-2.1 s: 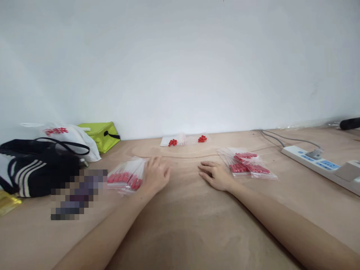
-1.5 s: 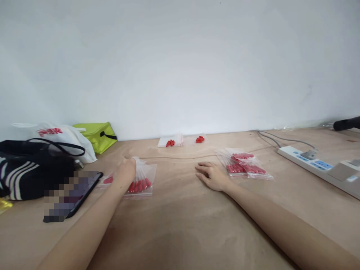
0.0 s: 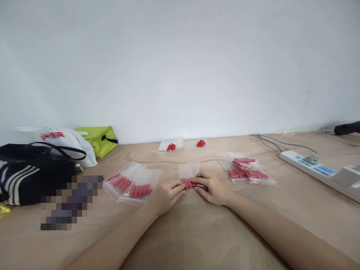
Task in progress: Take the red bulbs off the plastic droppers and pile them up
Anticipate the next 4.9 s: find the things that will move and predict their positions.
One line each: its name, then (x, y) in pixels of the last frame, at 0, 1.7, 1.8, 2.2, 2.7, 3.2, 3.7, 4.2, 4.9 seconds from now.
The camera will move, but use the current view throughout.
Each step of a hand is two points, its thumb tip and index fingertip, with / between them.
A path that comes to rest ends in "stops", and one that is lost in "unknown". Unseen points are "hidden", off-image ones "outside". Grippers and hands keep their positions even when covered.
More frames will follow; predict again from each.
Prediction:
left hand: (184, 190)/(188, 188) (188, 181)/(178, 169) (188, 181)/(179, 168) (190, 184)/(181, 167) (187, 180)/(179, 166) (184, 185)/(180, 168) (185, 192)/(192, 182) (187, 191)/(191, 180) (186, 190)/(187, 180)
right hand: (197, 190)/(189, 183) (193, 183)/(189, 185) (191, 183)/(187, 183) (189, 182)/(187, 186) (188, 179)/(187, 184) (189, 176)/(188, 182) (206, 187)/(200, 192) (202, 186)/(197, 174) (197, 193)/(198, 186)

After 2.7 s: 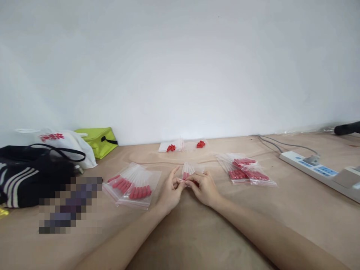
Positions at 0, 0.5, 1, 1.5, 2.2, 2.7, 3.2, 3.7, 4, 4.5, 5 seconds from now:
clear zip bag for droppers: (191, 175) (190, 175) (187, 185) (187, 183) (186, 184) (186, 184) (189, 181) stops
bunch of red-bulb droppers: hidden hidden hidden hidden hidden hidden (201, 177) (215, 173) (225, 159) (217, 170) (215, 171)
left hand: (187, 181)/(180, 167) (184, 186)/(180, 169) (186, 194)/(193, 183) (187, 192)/(191, 181) (187, 191)/(187, 181) (187, 192)/(187, 180) (185, 191)/(186, 179) (182, 186)/(185, 180) stops
right hand: (188, 180)/(187, 186) (189, 177)/(188, 183) (206, 189)/(200, 194) (202, 187)/(197, 175) (197, 194)/(198, 187) (198, 192)/(200, 185) (207, 179)/(208, 172) (214, 169)/(220, 166) (226, 161)/(224, 160) (219, 181)/(213, 181) (216, 181)/(212, 181)

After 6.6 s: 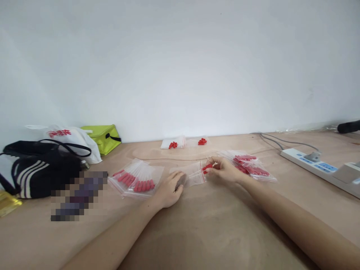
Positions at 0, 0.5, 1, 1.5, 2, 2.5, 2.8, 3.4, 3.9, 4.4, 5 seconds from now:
clear zip bag for droppers: (187, 175) (188, 175) (191, 175) (152, 166) (149, 167) stops
clear zip bag for droppers: (147, 181) (147, 181) (147, 181) (147, 181) (148, 183) (164, 180) (183, 177) (186, 174) stops
small bunch of red-bulb droppers: (203, 170) (215, 168) (210, 169) (208, 167) stops
left hand: (180, 186)/(186, 175) (191, 190)/(197, 182) (186, 173)/(184, 167) (150, 162)/(150, 159) (140, 183)/(144, 180) (160, 190)/(165, 192) (190, 185)/(191, 189) (189, 184)/(189, 187) (190, 185)/(191, 187) (191, 185)/(191, 186) (193, 182)/(195, 184)
right hand: (206, 171)/(208, 169) (219, 165)/(214, 164) (212, 179)/(207, 175) (209, 176)/(206, 175) (205, 177)/(209, 176) (205, 179)/(207, 176) (198, 185)/(195, 179) (196, 184)/(196, 182) (197, 182)/(196, 181) (197, 183)/(196, 184) (198, 182)/(195, 186)

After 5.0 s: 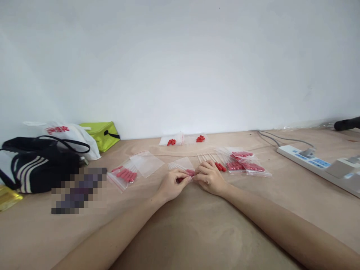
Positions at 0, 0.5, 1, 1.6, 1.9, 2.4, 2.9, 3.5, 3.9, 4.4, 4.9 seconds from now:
clear zip bag for droppers: (183, 169) (182, 169) (182, 171) (184, 184) (184, 183) (182, 182) (184, 181) stops
bunch of red-bulb droppers: hidden hidden hidden hidden hidden hidden (194, 176) (213, 158) (217, 162) (214, 161) hidden
left hand: (190, 178)/(192, 180) (187, 176)/(188, 182) (182, 172)/(183, 177) (181, 192)/(186, 176) (180, 192)/(182, 178) (181, 190)/(183, 178) (180, 190)/(181, 177) (180, 189)/(177, 171) unknown
right hand: (195, 177)/(192, 181) (191, 178)/(188, 181) (189, 184)/(188, 188) (200, 180)/(197, 179) (196, 192)/(194, 188) (188, 194)/(190, 181) (196, 181)/(197, 174) (215, 155)/(217, 152) (221, 166)/(213, 164) (212, 171)/(207, 168) (199, 174)/(199, 174)

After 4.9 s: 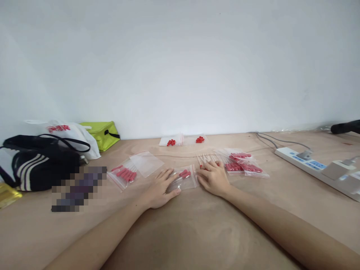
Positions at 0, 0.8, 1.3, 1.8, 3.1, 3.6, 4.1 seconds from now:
clear zip bag for droppers: (182, 178) (183, 181) (184, 180) (182, 179) (153, 161) stops
clear zip bag for droppers: (125, 175) (125, 175) (125, 175) (125, 175) (125, 175) (126, 176) (151, 162)
small bunch of red-bulb droppers: (182, 176) (187, 181) (227, 150) (220, 164) hidden hidden hidden
left hand: (180, 191)/(179, 173) (180, 190)/(180, 173) (181, 189)/(178, 174) (178, 175)/(177, 169) (147, 158)/(139, 148) (131, 168)/(124, 170) (147, 158)/(147, 150)
right hand: (198, 175)/(198, 174) (192, 183)/(191, 181) (231, 156)/(227, 152) (221, 169)/(216, 165) (215, 174)/(212, 174) (215, 174)/(212, 174) (200, 182)/(197, 179)

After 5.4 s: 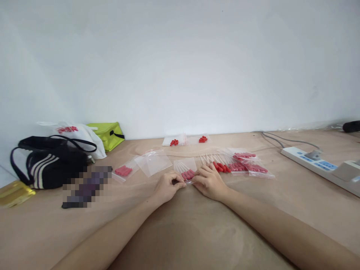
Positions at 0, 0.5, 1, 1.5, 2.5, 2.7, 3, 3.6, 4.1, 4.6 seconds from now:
clear zip bag for droppers: (186, 171) (186, 170) (186, 170) (186, 171) (189, 189) (187, 187) stops
left hand: (186, 184)/(185, 186) (188, 181)/(191, 182) (188, 178)/(188, 184) (187, 176)/(188, 181) (184, 198)/(187, 185) (183, 195)/(185, 183) (183, 193)/(185, 182) (183, 193)/(185, 183) (183, 195)/(188, 178) (183, 195)/(187, 179)
right hand: (194, 181)/(193, 182) (194, 179)/(192, 182) (194, 179)/(189, 182) (194, 180)/(190, 184) (206, 189)/(203, 189) (205, 193)/(197, 187) (198, 193)/(197, 186) (202, 196)/(199, 185) (199, 193)/(199, 186) (198, 194)/(199, 187)

